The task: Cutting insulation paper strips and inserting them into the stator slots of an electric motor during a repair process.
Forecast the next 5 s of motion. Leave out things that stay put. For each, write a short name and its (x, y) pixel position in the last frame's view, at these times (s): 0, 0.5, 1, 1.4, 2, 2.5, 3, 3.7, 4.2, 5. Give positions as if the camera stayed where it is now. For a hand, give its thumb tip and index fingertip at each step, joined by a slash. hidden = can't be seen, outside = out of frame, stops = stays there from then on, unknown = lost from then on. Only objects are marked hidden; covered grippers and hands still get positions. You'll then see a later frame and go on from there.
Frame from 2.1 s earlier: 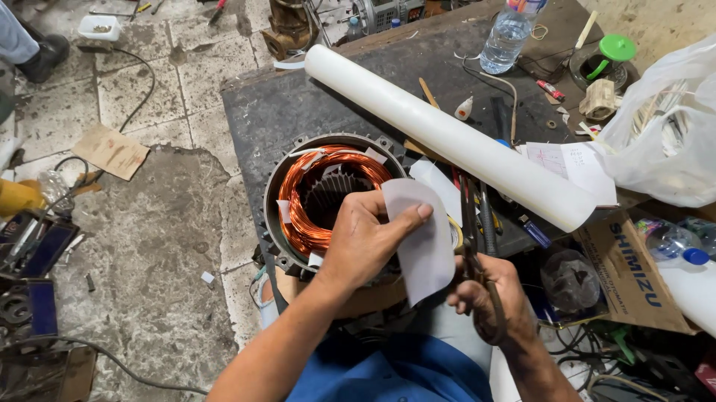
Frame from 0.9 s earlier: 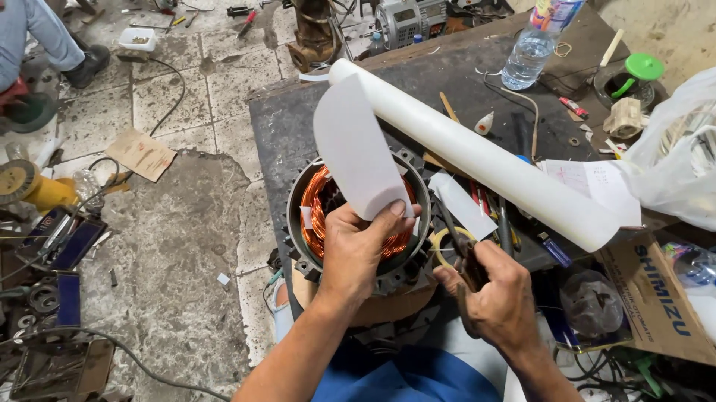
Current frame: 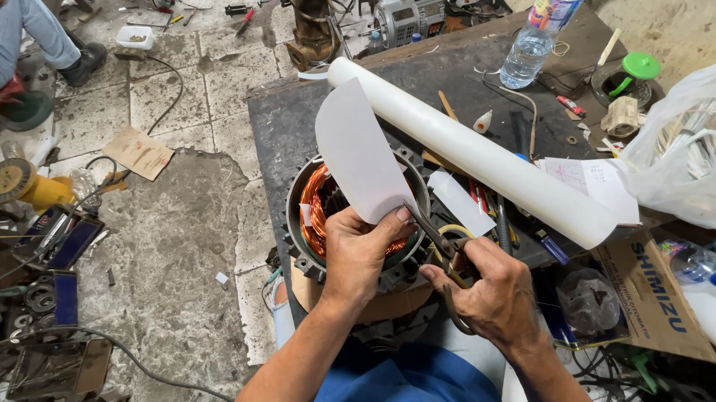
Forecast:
curved white insulation paper piece: (360, 153) (357, 155) (364, 158) (381, 184) (394, 194) (398, 197) (396, 202) (412, 227) (416, 233) (413, 246)
large metal scissors: (445, 255) (446, 252) (454, 258) (456, 267) (459, 268) (460, 264) (457, 271) (463, 271) (463, 268) (462, 277)
left hand: (405, 211)/(405, 204) (407, 213)/(406, 206) (402, 205)/(405, 201) (399, 201)/(404, 201) (413, 213)/(417, 208) (419, 217)/(423, 216) (402, 200)/(403, 206) (415, 217)/(418, 221) (422, 223)/(424, 232) (400, 205)/(395, 220)
right hand: (421, 269)/(461, 272) (422, 268)/(468, 279) (429, 270)/(482, 285) (431, 276)/(476, 290) (432, 273)/(467, 288) (434, 270)/(474, 284) (432, 277)/(469, 293) (454, 289)/(468, 290) (456, 295)/(473, 290) (442, 283)/(473, 294)

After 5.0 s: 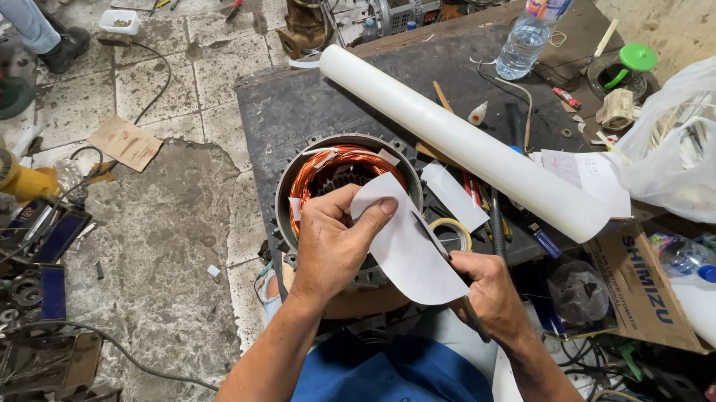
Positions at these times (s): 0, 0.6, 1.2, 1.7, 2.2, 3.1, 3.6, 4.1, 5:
curved white insulation paper piece: (406, 243) (415, 256) (430, 277) (433, 283) (448, 293) (456, 267) (431, 251) (401, 199) (465, 268)
large metal scissors: (455, 274) (456, 275) (455, 263) (452, 260) (457, 255) (505, 239) (493, 240) (494, 241) (497, 264)
thin white paper offcut strip: hidden hidden (440, 234) (439, 237) (446, 229) (578, 246) (573, 225) (498, 227) (552, 223)
left hand: (393, 201)/(388, 216) (404, 215)/(404, 220) (415, 227)/(409, 243) (408, 215)/(408, 217) (423, 221)/(425, 221) (441, 206)/(441, 201) (445, 207)/(440, 179) (406, 201)/(408, 198) (469, 268)/(467, 283)
right hand: (435, 280)/(467, 291) (446, 293)/(453, 293) (440, 276)/(467, 289) (431, 277)/(453, 291) (445, 270)/(463, 288) (484, 249)/(474, 272) (448, 268)/(454, 254) (512, 234)/(451, 249) (530, 279)/(461, 296)

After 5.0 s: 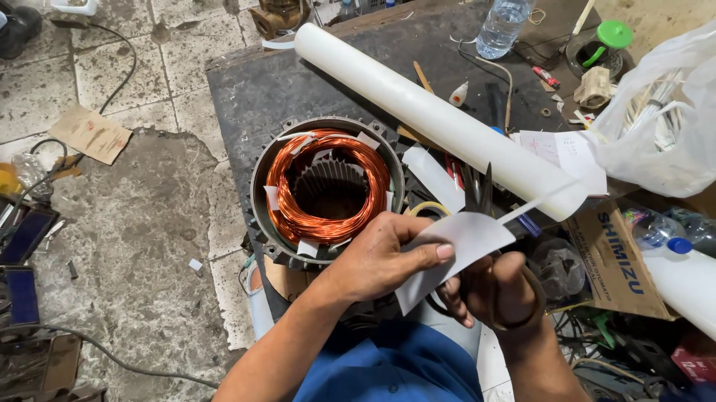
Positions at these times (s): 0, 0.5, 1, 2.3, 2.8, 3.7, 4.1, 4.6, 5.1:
curved white insulation paper piece: (450, 251) (438, 274) (336, 221) (345, 142) (346, 144) (344, 146) (361, 150) (365, 164) (370, 174)
large metal scissors: (482, 246) (489, 292) (523, 302) (445, 251) (417, 247) (419, 245) (424, 244) (427, 250) (433, 252)
thin white paper offcut strip: (537, 202) (514, 220) hidden (115, 304) stops
left hand: (454, 251)/(452, 266) (440, 274)/(481, 270) (325, 221)/(359, 217) (377, 198)/(379, 189) (380, 201)/(381, 204) (384, 203)/(384, 205) (393, 207)/(392, 220) (384, 185)/(375, 207) (390, 197)/(394, 198)
right hand: (515, 259)/(447, 279) (551, 281)/(472, 299) (592, 294)/(511, 361) (418, 253)/(423, 263) (395, 259)/(436, 271) (398, 255)/(439, 272) (405, 251)/(440, 269) (407, 255)/(443, 276) (406, 256)/(450, 273)

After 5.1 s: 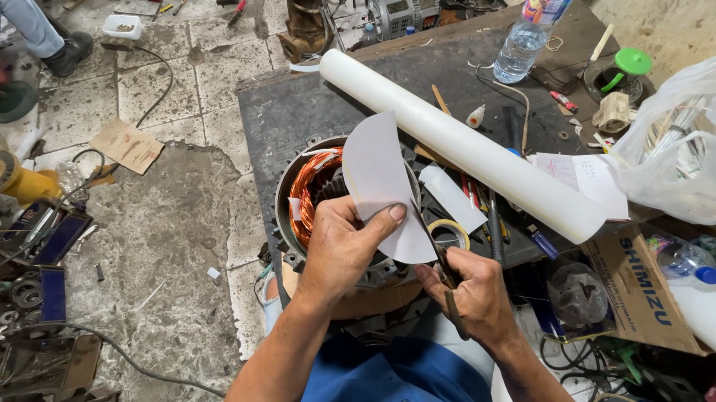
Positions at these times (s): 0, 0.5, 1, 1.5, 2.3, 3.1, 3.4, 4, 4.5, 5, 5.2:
curved white insulation paper piece: (384, 188) (387, 193) (393, 216) (400, 225) (406, 244) (409, 249) (415, 259) (425, 271) (438, 279) (445, 284) (445, 289)
large metal scissors: (443, 266) (444, 271) (451, 283) (446, 262) (442, 261) (444, 264) (438, 254) (443, 255) (451, 255) (454, 250) (457, 236)
left hand: (402, 210)/(406, 211) (399, 208)/(400, 213) (399, 210)/(401, 212) (407, 219)/(405, 235) (399, 207)/(402, 206) (405, 214)/(404, 219) (397, 208)/(396, 219) (407, 216)/(407, 227) (417, 223)/(416, 235) (426, 227)/(425, 239) (427, 230)/(427, 238)
right hand: (417, 268)/(460, 287) (419, 273)/(455, 293) (426, 284)/(451, 296) (428, 274)/(455, 290) (435, 288)/(457, 296) (426, 279)/(458, 293) (428, 274)/(453, 291) (433, 273)/(459, 287) (441, 272)/(463, 286) (446, 273)/(461, 289) (449, 270)/(463, 282)

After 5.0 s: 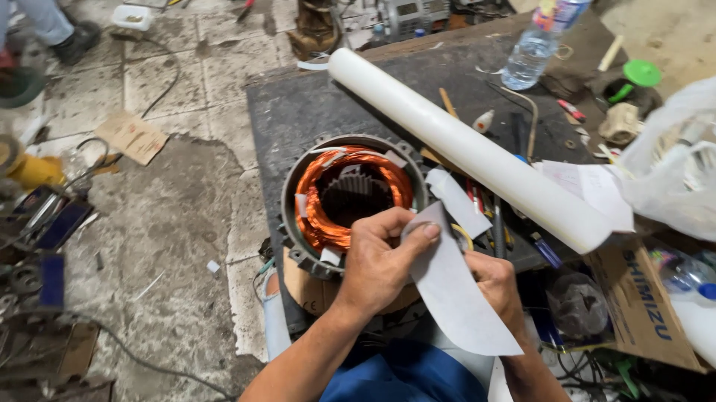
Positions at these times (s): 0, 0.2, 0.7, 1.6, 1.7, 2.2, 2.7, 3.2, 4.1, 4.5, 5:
curved white insulation paper piece: (453, 285) (453, 290) (384, 193) (477, 233) (493, 239) (510, 233) (476, 232) (469, 234) (469, 224) (489, 207) (417, 154)
large metal scissors: (461, 252) (463, 239) (478, 230) (444, 224) stops
left hand: (437, 228)/(435, 239) (438, 230)/(437, 239) (350, 189)/(339, 177) (405, 248)/(402, 237) (418, 262)/(410, 242) (403, 246)/(387, 217) (401, 243)/(389, 216) (398, 241)/(388, 215) (406, 230)/(390, 215) (331, 177)/(334, 159) (377, 143)/(366, 149)
right hand: (451, 275)/(466, 292) (455, 272)/(468, 285) (467, 237)/(487, 243) (467, 234)/(459, 221) (476, 232)/(467, 229) (492, 224)/(500, 224) (464, 229)/(465, 243) (459, 229)/(462, 233) (469, 223)/(472, 218) (488, 235)/(479, 207) (407, 182)/(408, 169)

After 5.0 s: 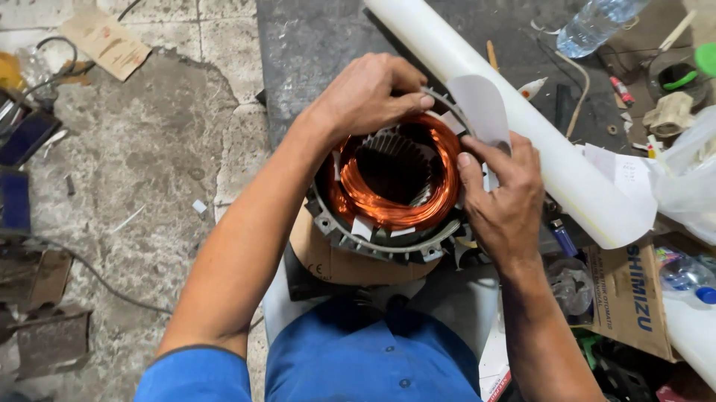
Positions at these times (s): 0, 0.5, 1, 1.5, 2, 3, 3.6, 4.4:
curved white insulation paper piece: (483, 123) (487, 109) (531, 114) (484, 149) (474, 144) (473, 147) (471, 142) (421, 74)
motor stator with copper windings: (392, 173) (392, 168) (397, 169) (409, 165) (411, 158) (425, 156) (421, 143) (393, 164)
left hand: (432, 100)/(415, 106) (424, 102)/(424, 108) (424, 109)/(431, 105) (446, 125)/(443, 117) (467, 131)/(456, 133) (461, 123)/(449, 110) (437, 98)/(434, 82) (346, 205)/(299, 177)
right hand: (465, 156)/(465, 138) (448, 150)/(459, 132) (490, 155)/(480, 131) (480, 164)/(469, 155) (470, 163)/(463, 154) (467, 164)/(466, 156) (462, 166)/(460, 154) (464, 93)/(429, 94)

